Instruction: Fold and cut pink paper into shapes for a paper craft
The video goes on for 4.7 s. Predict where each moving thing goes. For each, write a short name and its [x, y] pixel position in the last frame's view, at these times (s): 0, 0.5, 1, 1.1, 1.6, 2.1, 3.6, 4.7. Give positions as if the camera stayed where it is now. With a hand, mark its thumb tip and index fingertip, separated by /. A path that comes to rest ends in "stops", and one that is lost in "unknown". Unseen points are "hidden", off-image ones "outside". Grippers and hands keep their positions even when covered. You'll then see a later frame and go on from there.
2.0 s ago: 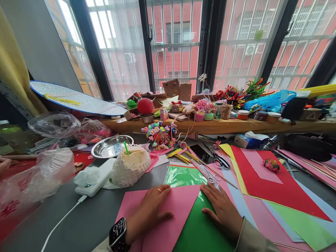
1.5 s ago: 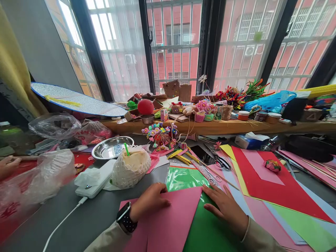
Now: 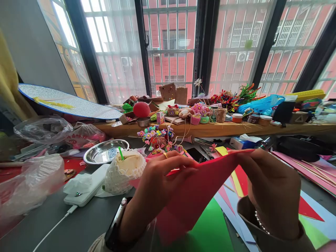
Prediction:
folded pink paper sheet: [192, 196] [191, 202] [193, 207] [193, 208] [198, 211] [203, 210] [204, 211] [202, 207]
left hand: [195, 170]/[199, 168] [202, 174]/[207, 175] [204, 177]/[210, 179] [204, 177]/[211, 179] [205, 177]/[213, 177] [229, 181]/[232, 180] [221, 178]/[226, 180] [203, 164]/[209, 166]
right hand: [237, 156]/[235, 157] [238, 168]/[226, 164] [241, 171]/[232, 168] [241, 168]/[233, 167] [241, 162]/[234, 164] [244, 174]/[239, 172] [249, 169]/[240, 167] [232, 167]/[231, 167]

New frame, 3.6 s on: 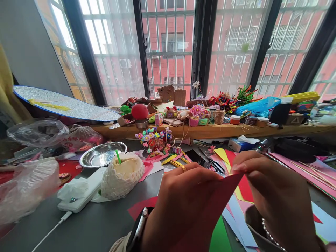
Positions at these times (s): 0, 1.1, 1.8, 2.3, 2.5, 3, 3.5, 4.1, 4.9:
folded pink paper sheet: [202, 217] [200, 213] [197, 206] [206, 197] [210, 192] [207, 187] [205, 167] [197, 157] [181, 149]
left hand: [220, 182]/[224, 185] [201, 168]/[207, 170] [197, 162]/[198, 163] [189, 173]/[192, 174] [189, 173]/[191, 173] [188, 170]/[189, 171] [183, 160]/[185, 160] [175, 153]/[175, 154] [163, 143]/[162, 144]
right hand: [247, 173]/[238, 171] [230, 171]/[229, 171] [211, 172]/[215, 179] [232, 157]/[237, 164] [239, 155]/[245, 162] [230, 153]/[231, 160] [225, 156]/[224, 154] [217, 162]/[218, 165] [211, 161]/[212, 164]

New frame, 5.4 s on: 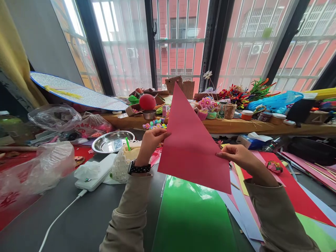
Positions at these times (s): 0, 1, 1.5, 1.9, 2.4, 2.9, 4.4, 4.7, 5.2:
folded pink paper sheet: [189, 146] [196, 202] [197, 203] [196, 208] [197, 211] [199, 210] [202, 209] [201, 211] [199, 215]
left hand: [171, 133]/[170, 134] [182, 181]/[176, 180] [187, 156]/[184, 157] [191, 151]/[187, 152] [197, 149]/[195, 151] [196, 146]/[195, 147] [197, 150]/[197, 151] [200, 150]/[198, 153] [197, 155]/[194, 157]
right hand: [217, 155]/[224, 160] [202, 174]/[205, 175] [202, 179]/[208, 179] [197, 175]/[204, 177] [196, 165]/[202, 169] [196, 158]/[199, 163] [204, 153]/[203, 159] [203, 154]/[203, 158] [198, 156]/[199, 160]

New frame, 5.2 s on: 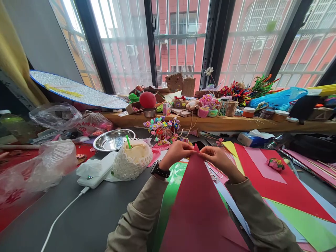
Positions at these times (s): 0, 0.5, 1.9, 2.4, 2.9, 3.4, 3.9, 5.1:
folded pink paper sheet: [200, 211] [187, 209] [186, 215] [186, 216] [186, 214] [187, 216] [187, 218] [185, 218]
small metal ruler: hidden hidden [198, 161] [198, 155] [193, 150] [185, 163] [184, 163] [186, 171]
left hand: [197, 152]/[195, 155] [179, 164]/[179, 163] [182, 174]/[187, 166] [182, 173]/[187, 164] [181, 173]/[185, 162] [179, 172]/[178, 153] [178, 172]/[180, 155] [190, 192]/[183, 166]
right hand: [199, 153]/[199, 157] [194, 162]/[192, 165] [200, 164]/[199, 158] [201, 159]/[198, 158] [195, 160]/[193, 160] [190, 164]/[188, 164] [189, 165]/[188, 167] [191, 174]/[190, 176]

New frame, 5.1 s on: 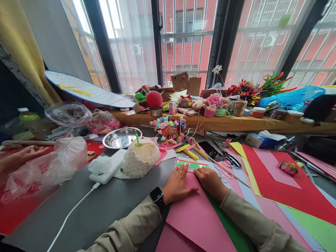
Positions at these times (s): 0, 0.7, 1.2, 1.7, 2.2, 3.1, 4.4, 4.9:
folded pink paper sheet: [193, 218] [193, 222] [193, 223] [192, 223] [194, 220] [193, 221] hidden [188, 212]
small metal ruler: [193, 171] [193, 175] [195, 179] [195, 181] [195, 179] [200, 189] [240, 227] [242, 219]
left hand: [198, 192]/[190, 166] [199, 190]/[191, 166] [198, 187]/[193, 170] [197, 186]/[192, 170] [197, 187]/[194, 171] [188, 179]/[191, 169] unknown
right hand: [198, 174]/[196, 176] [199, 178]/[197, 179] [200, 182]/[199, 184] [202, 185]/[200, 186] [202, 181]/[199, 182] [207, 191]/[203, 192] [246, 250]/[229, 236] unknown

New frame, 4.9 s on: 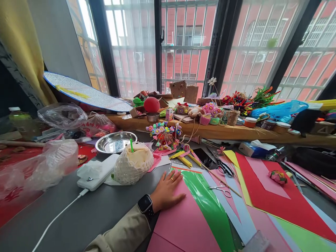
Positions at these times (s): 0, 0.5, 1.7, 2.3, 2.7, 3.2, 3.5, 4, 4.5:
folded pink paper sheet: [180, 223] [185, 222] [191, 227] [185, 222] [184, 225] [185, 227] [184, 226] [186, 225] [190, 222]
small metal ruler: [232, 230] [233, 222] [189, 172] [191, 168] hidden hidden hidden hidden hidden
left hand: [186, 196]/[184, 176] [199, 225]/[199, 195] [206, 245]/[209, 205] [187, 178]/[185, 168] [187, 178]/[186, 171] [185, 177]/[186, 171] [184, 177]/[185, 170] [182, 173]/[183, 168] [187, 168]/[188, 173]

